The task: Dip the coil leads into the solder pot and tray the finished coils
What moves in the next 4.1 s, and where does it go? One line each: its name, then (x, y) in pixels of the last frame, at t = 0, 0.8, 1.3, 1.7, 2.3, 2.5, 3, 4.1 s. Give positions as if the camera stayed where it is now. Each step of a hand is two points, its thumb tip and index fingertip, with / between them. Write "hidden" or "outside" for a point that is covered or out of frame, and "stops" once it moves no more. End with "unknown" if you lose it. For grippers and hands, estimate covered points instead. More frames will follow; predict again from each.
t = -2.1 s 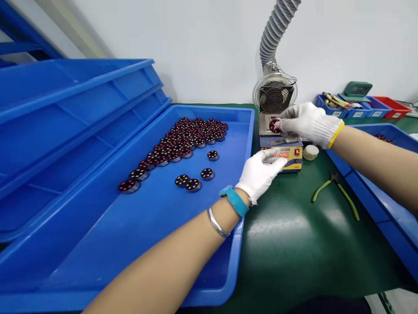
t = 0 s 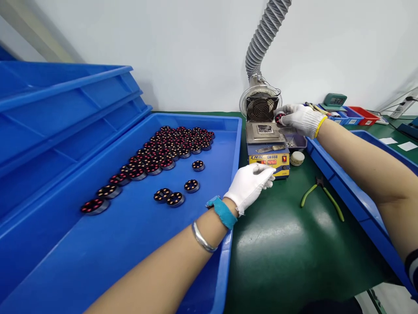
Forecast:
black round coil with pins: (280, 119) (273, 124) (276, 117) (341, 156) (376, 182) hidden hidden hidden
black round coil with pins: (198, 166) (198, 166) (207, 166) (214, 166) (233, 152) (266, 165) (276, 182) (284, 182)
left hand: (276, 168)/(274, 172) (277, 170)/(275, 173) (235, 153)/(223, 142) (220, 167)/(215, 167) (231, 146)/(232, 145) (266, 164)/(262, 155) (278, 187)/(272, 161) (278, 188)/(280, 171)
right hand: (281, 122)/(275, 113) (272, 125)/(274, 124) (275, 119)/(278, 117) (341, 157)/(332, 152) (373, 184)/(377, 181) (336, 178)/(333, 170) (282, 189)/(275, 169) (285, 188)/(280, 180)

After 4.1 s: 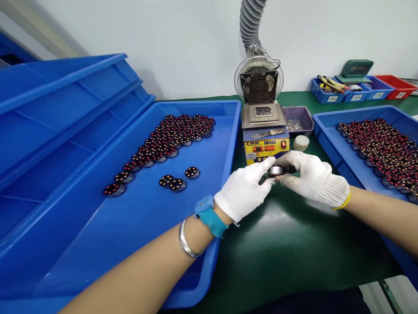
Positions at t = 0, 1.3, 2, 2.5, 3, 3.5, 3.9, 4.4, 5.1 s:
black round coil with pins: (276, 172) (280, 162) (285, 149) (269, 94) (258, 107) (248, 113) (249, 144) (258, 105) (258, 105)
left hand: (271, 178)/(276, 159) (289, 194)/(278, 191) (261, 153)/(261, 164) (278, 167)/(270, 183) (280, 171)/(269, 189) (271, 157)/(263, 149) (258, 150)/(258, 148) (269, 155)/(268, 160) (273, 162)/(272, 168)
right hand: (279, 178)/(275, 168) (278, 158)/(285, 163) (284, 150)/(284, 147) (270, 98)/(271, 93) (261, 111)/(263, 102) (256, 112)/(264, 109) (253, 145)/(254, 140) (262, 105)/(265, 102) (261, 103)/(263, 98)

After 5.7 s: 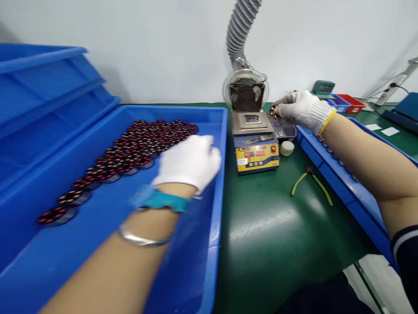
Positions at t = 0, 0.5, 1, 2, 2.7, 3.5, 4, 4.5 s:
black round coil with pins: (275, 112) (360, 179) hidden hidden hidden hidden hidden hidden
black round coil with pins: hidden hidden (227, 144) (259, 172) (267, 172) (267, 165) (270, 158) (269, 160)
right hand: (275, 113)/(273, 112) (362, 183)/(356, 178) (318, 171)/(317, 161) (267, 176)/(262, 166) (274, 174)/(264, 165) (270, 166)/(265, 159) (272, 158)/(266, 150) (271, 161)/(266, 149)

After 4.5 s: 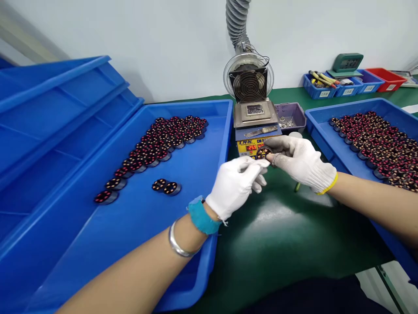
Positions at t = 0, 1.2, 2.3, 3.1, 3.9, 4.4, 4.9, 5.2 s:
black round coil with pins: (264, 155) (259, 95) (269, 100) (267, 99) (253, 150) (262, 109) (264, 102) (264, 104)
left hand: (264, 162)/(264, 170) (278, 184)/(265, 195) (278, 187)/(265, 197) (277, 191)/(264, 198) (252, 153)/(253, 148) (258, 158)/(260, 157) (263, 161)/(263, 164) (264, 163)/(264, 166)
right hand: (268, 156)/(264, 143) (261, 105)/(258, 93) (271, 100)/(274, 93) (265, 106)/(270, 100) (251, 154)/(244, 149) (262, 112)/(263, 103) (262, 101)/(267, 96) (264, 104)/(269, 99)

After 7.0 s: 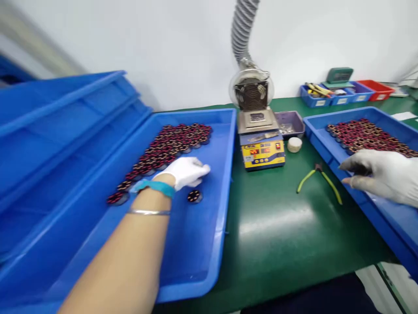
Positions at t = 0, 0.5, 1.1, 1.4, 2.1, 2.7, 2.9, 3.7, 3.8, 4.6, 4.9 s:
black round coil with pins: hidden (265, 169) (263, 179) (267, 181) (273, 160) (271, 161) (270, 161) (266, 166) (265, 167) (268, 162) (273, 139)
right hand: (349, 177)/(346, 167) (265, 177)/(261, 158) (273, 183)/(259, 166) (275, 185)/(263, 175) (277, 165)/(271, 156) (274, 164)/(269, 157) (273, 163)/(269, 157) (271, 167)/(264, 159) (270, 168)/(263, 159) (272, 165)/(266, 152) (278, 142)/(273, 130)

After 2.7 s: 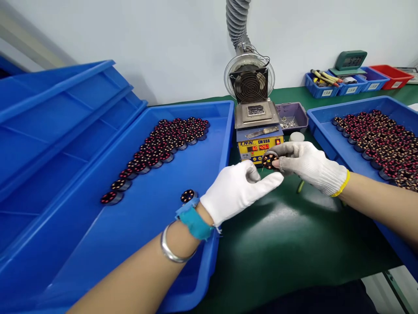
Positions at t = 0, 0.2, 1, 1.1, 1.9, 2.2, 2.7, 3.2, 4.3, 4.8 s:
black round coil with pins: (270, 160) (269, 160) (265, 165) (264, 165) (267, 160) (272, 135) (257, 91) (258, 96) (242, 137) (256, 93)
left hand: (272, 178)/(254, 187) (258, 161)/(257, 175) (276, 183)/(268, 184) (279, 185)/(271, 187) (254, 153)/(250, 163) (275, 185)/(261, 197) (275, 195)/(267, 196) (274, 194)/(268, 193) (243, 146)/(243, 156) (263, 159)/(259, 155)
right hand: (272, 164)/(268, 156) (271, 162)/(267, 155) (269, 169)/(261, 158) (268, 170)/(260, 159) (270, 165)/(263, 150) (277, 139)/(271, 125) (260, 101)/(256, 88) (260, 104)/(257, 92) (247, 139)/(247, 130) (258, 100)/(256, 92)

